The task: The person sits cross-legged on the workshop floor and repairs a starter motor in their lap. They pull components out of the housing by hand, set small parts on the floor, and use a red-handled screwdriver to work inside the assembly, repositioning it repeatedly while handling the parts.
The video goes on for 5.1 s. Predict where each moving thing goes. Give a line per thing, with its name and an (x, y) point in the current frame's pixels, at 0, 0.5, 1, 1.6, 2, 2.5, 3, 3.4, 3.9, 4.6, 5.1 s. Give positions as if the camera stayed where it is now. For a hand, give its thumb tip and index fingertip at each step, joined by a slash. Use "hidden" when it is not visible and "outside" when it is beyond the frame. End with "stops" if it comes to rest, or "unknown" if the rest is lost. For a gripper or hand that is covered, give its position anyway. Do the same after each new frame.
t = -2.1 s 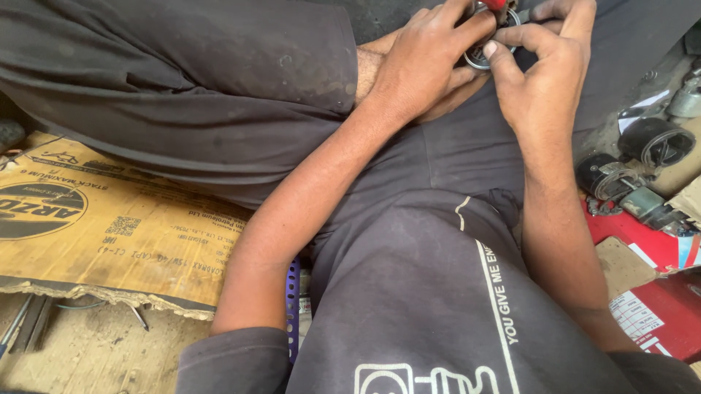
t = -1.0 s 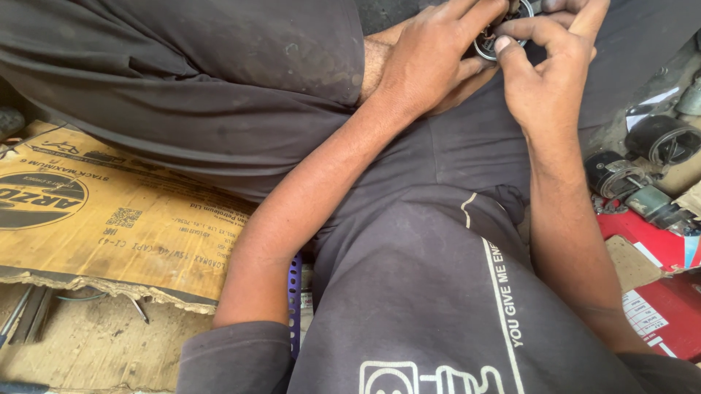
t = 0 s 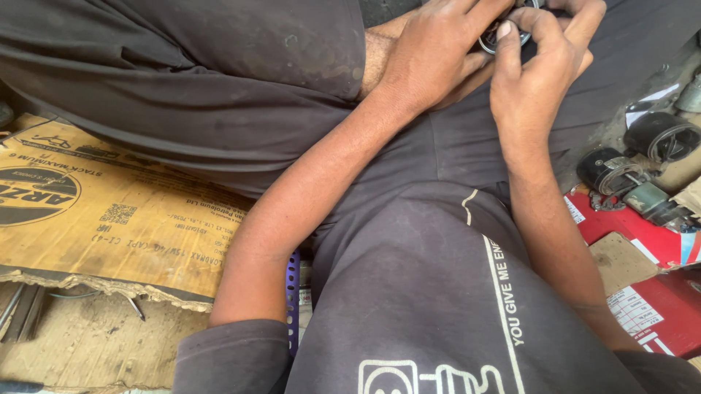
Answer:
round metal starter motor end housing with red cable boot: (506, 23) (504, 25) (503, 28) (499, 31) (497, 33) (499, 33) (499, 31) (502, 32) (506, 36) (505, 39) (497, 37)
left hand: (497, 47)/outside (493, 53)/outside (495, 52)/outside (486, 55)/(499, 2) (487, 58)/(495, 9) (486, 58)/(491, 13) (485, 59)/(482, 24) (490, 57)/(481, 30) (496, 59)/(495, 29) (494, 59)/(479, 40) (484, 57)/(481, 27)
right hand: (502, 34)/(512, 31) (505, 38)/(511, 29) (503, 49)/(502, 32) (495, 61)/(499, 42) (492, 65)/(497, 42) (496, 65)/(499, 45) (499, 62)/(505, 35) (502, 55)/(506, 32) (516, 45)/(511, 32) (518, 52)/(530, 38) (500, 42)/(507, 26)

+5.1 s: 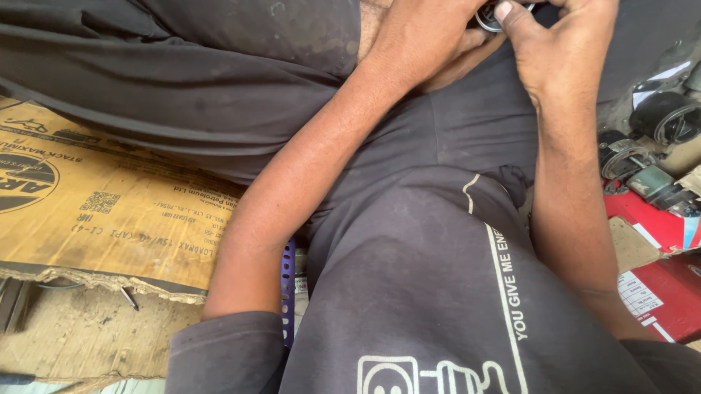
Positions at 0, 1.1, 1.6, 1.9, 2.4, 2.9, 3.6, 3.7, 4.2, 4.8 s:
round metal starter motor end housing with red cable boot: (502, 10) (499, 12) (501, 10) (499, 11) (498, 13) (492, 17) (475, 24) stops
left hand: (487, 32)/outside (481, 35)/(475, 6) (485, 32)/(478, 5) (484, 34)/(478, 5) (480, 35)/(482, 4) (481, 22)/(485, 3) (464, 23)/(466, 7) (467, 28)/(466, 11) (467, 31)/(469, 16) (454, 42)/(453, 21)
right hand: (505, 14)/outside (504, 16)/(516, 1) (506, 14)/(510, 6) (510, 20)/(509, 9) (509, 30)/(507, 18) (518, 32)/(496, 16) (481, 59)/(480, 31) (477, 59)/(479, 33) (470, 62)/(478, 36) (468, 63)/(475, 40)

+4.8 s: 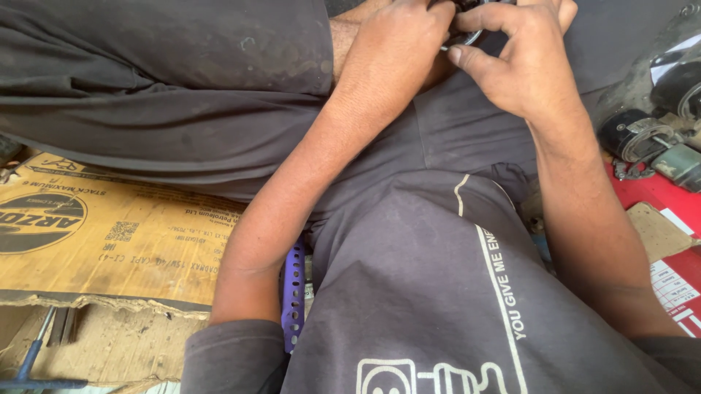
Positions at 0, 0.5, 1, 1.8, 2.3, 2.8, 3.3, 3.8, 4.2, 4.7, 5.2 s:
round metal starter motor end housing with red cable boot: (462, 23) (454, 20) (457, 20) (455, 12) outside outside outside outside outside stops
left hand: (443, 39)/(439, 19) (440, 45)/(442, 6) (446, 43)/(441, 21) (439, 48)/(446, 8) (440, 1)/outside outside outside outside outside outside outside
right hand: (459, 60)/(464, 36) (458, 57)/(460, 30) (465, 56)/(464, 33) (454, 54)/(463, 21) (460, 0)/outside outside outside outside outside outside unknown

